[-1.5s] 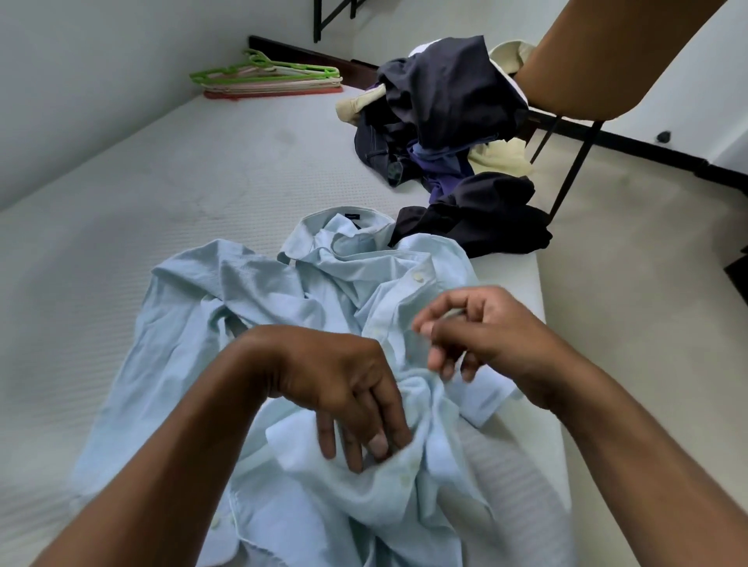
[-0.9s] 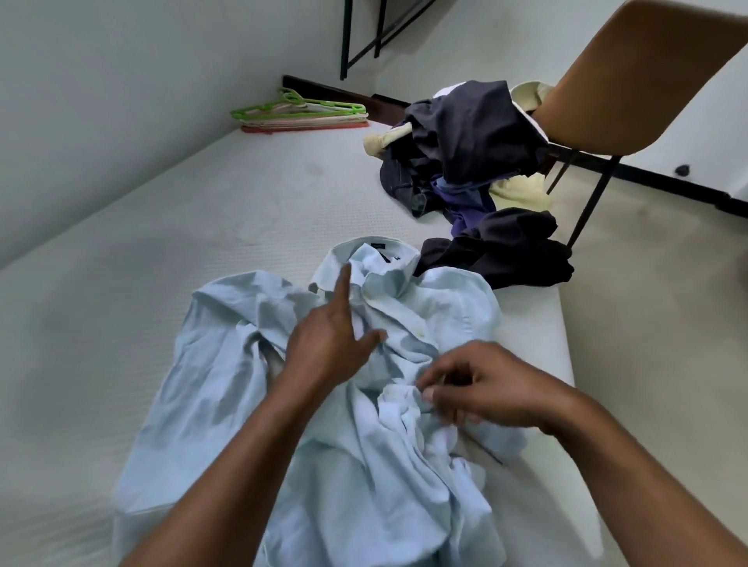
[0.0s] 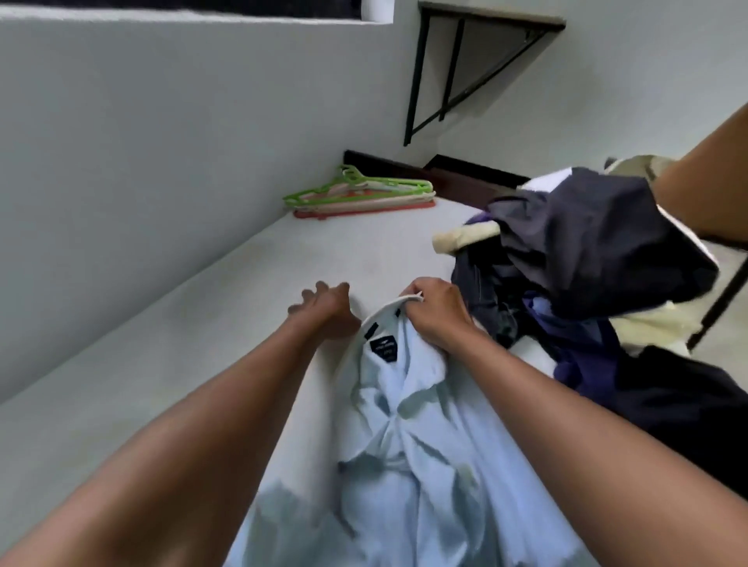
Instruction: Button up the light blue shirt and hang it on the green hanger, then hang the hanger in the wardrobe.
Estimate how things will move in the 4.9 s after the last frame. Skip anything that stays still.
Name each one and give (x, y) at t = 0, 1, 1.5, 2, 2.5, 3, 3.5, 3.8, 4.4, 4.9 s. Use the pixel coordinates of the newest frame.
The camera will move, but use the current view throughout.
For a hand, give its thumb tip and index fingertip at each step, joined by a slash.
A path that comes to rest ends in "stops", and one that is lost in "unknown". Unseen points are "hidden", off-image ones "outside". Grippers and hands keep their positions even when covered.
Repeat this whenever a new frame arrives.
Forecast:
light blue shirt: (421, 468) (416, 465) (416, 465) (406, 536) outside outside outside (374, 486) hidden hidden
green plastic hanger: (356, 187) (358, 183) (358, 191) (417, 323) outside (408, 513) (622, 442) hidden hidden hidden
left hand: (361, 324)/(344, 289) (387, 295)/(322, 252) (395, 292)/(327, 251) (305, 338)/(326, 362) outside (246, 481)/(257, 493) (317, 355)/(336, 359) unknown
right hand: (409, 309)/(400, 308) (358, 195)/(358, 198) (371, 230)/(363, 226) (379, 350)/(367, 347) outside (459, 467)/(493, 454) (693, 368)/(700, 371) unknown

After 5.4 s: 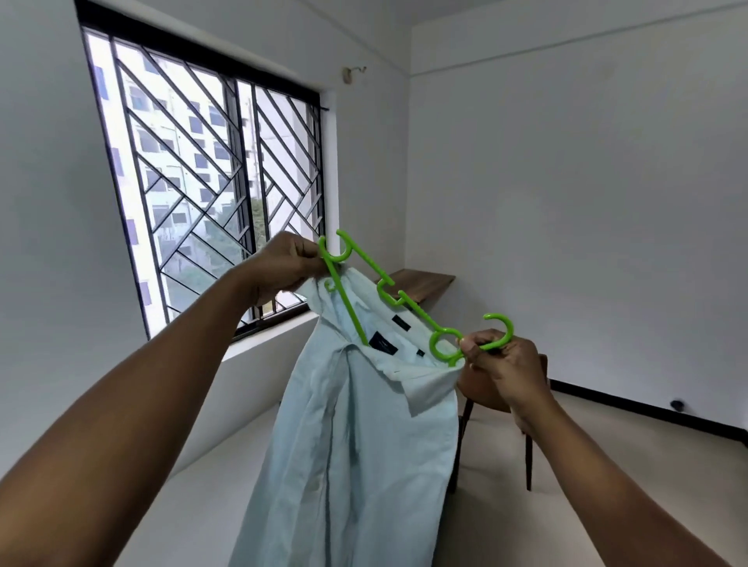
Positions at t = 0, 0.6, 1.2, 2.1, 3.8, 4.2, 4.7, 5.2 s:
light blue shirt: (356, 444) (396, 458) (339, 451) (342, 521) (328, 507) (308, 492) (308, 501) (311, 485)
green plastic hanger: (403, 321) (408, 332) (423, 305) (382, 359) (330, 310) (345, 316) (373, 343) (397, 278)
left hand: (336, 273)/(340, 273) (325, 276)/(344, 272) (296, 288)/(325, 273) (368, 364)/(354, 370) (318, 318)/(355, 339) (325, 323)/(330, 343) (343, 351)/(344, 342) (332, 304)/(327, 317)
right hand: (462, 344)/(463, 347) (464, 360)/(461, 366) (476, 320)/(463, 324) (370, 326)/(374, 330) (334, 409)/(329, 427) (386, 315)/(425, 270) (377, 317)/(378, 312) (441, 282)/(435, 281)

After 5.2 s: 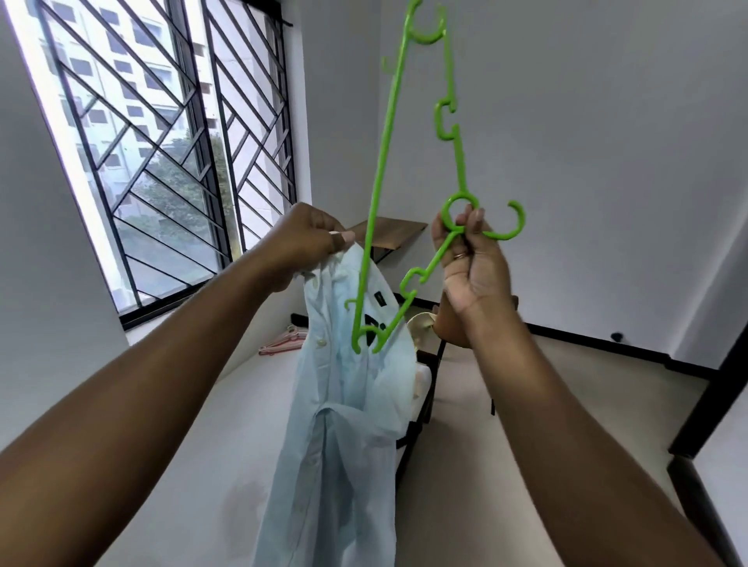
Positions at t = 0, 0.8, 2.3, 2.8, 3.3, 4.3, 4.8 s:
light blue shirt: (341, 421) (313, 406) (388, 382) (393, 406) (372, 395) (348, 371) (340, 368)
green plastic hanger: (421, 210) (343, 324) (433, 258) (411, 274) (372, 257) (312, 211) (314, 193)
left hand: (350, 239)/(346, 254) (316, 215)/(315, 229) (286, 275)/(283, 266) (333, 263)/(320, 259) (355, 246)/(340, 248) (293, 190)/(287, 196) (294, 173)/(295, 173)
right hand: (470, 214)/(462, 214) (348, 308)/(361, 257) (436, 218)/(438, 219) (410, 236)/(414, 232) (439, 258)/(457, 258) (489, 259)/(504, 250) (480, 231)/(497, 229)

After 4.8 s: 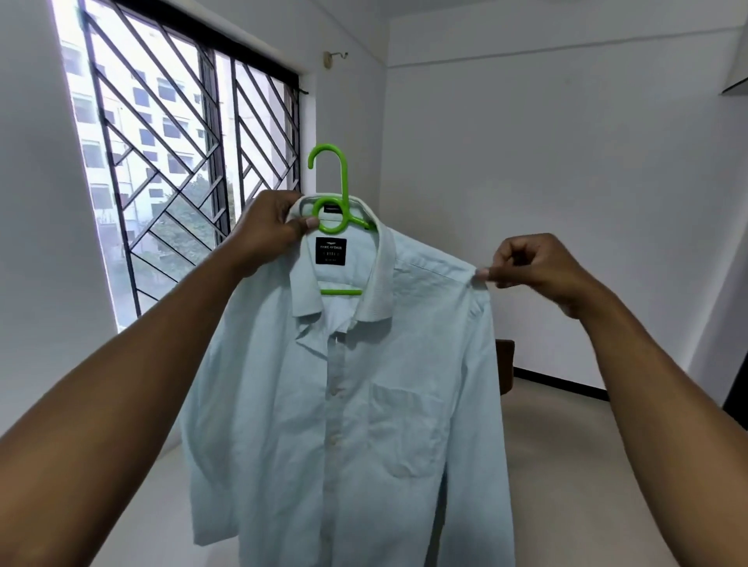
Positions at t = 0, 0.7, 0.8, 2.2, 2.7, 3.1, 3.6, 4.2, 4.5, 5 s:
light blue shirt: (351, 397) (357, 427) (357, 421) hidden hidden hidden hidden hidden hidden hidden
green plastic hanger: (333, 240) (363, 276) (357, 274) hidden hidden hidden hidden hidden hidden hidden
left hand: (318, 223)/(319, 222) (347, 262)/(341, 264) (343, 261)/(337, 264) unknown
right hand: (477, 276)/(492, 275) (388, 276)/(410, 287) (409, 292)/(413, 296) unknown

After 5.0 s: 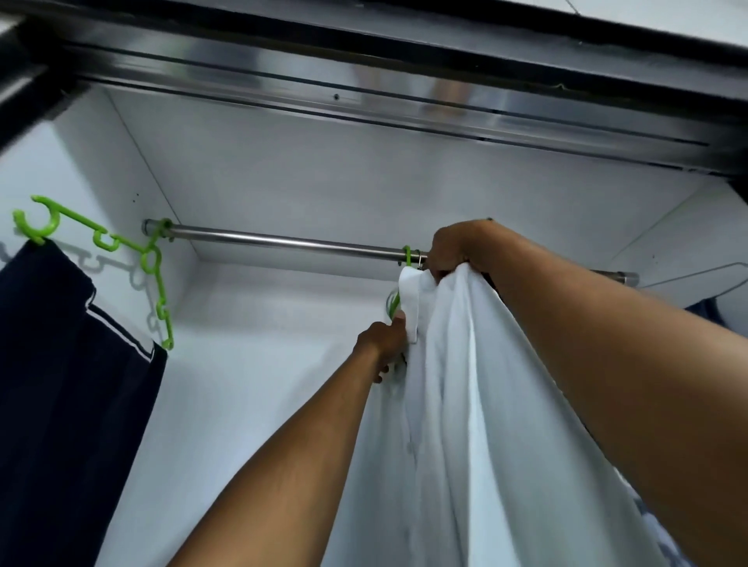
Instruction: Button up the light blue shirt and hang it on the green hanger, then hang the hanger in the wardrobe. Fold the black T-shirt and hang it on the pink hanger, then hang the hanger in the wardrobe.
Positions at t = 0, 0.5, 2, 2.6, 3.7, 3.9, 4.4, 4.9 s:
light blue shirt: (467, 433) (499, 545) hidden hidden hidden hidden hidden hidden
green plastic hanger: (401, 281) (421, 266) hidden hidden hidden hidden hidden hidden
left hand: (400, 312)/(393, 348) (426, 323)/(412, 364) unknown
right hand: (430, 268)/(431, 270) (459, 283)/(468, 271) unknown

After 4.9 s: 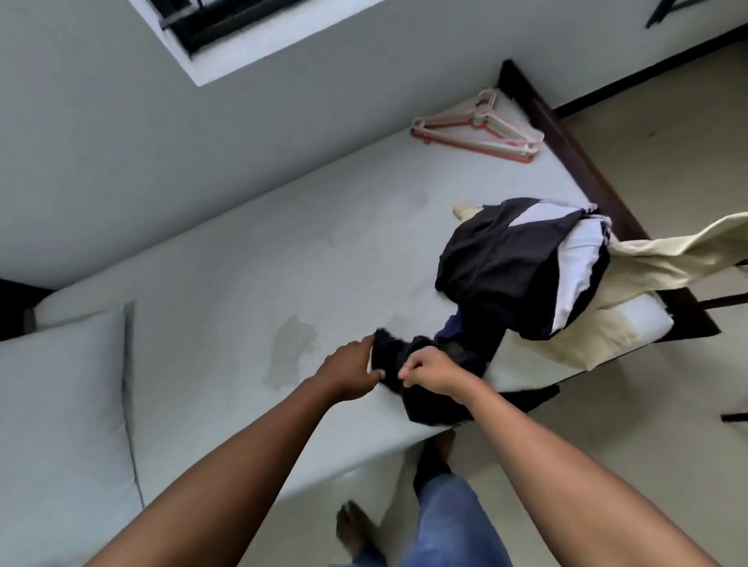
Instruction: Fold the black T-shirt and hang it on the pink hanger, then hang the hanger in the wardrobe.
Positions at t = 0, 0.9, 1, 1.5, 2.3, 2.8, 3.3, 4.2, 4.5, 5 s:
black T-shirt: (435, 386) (249, 309) (223, 300) (231, 361) (221, 327) (158, 402) (171, 411) (220, 368) (267, 346) (314, 176)
left hand: (382, 373)/(370, 335) outside/(6, 278) outside outside outside outside outside (4, 400)/(37, 367) (101, 274)/(104, 260) (162, 101)/(161, 94)
right hand: (405, 382)/(405, 383) outside outside (233, 417)/(252, 412) (236, 339)/(227, 333) outside outside (167, 494)/(234, 483) (339, 365)/(348, 363) (376, 135)/(371, 90)

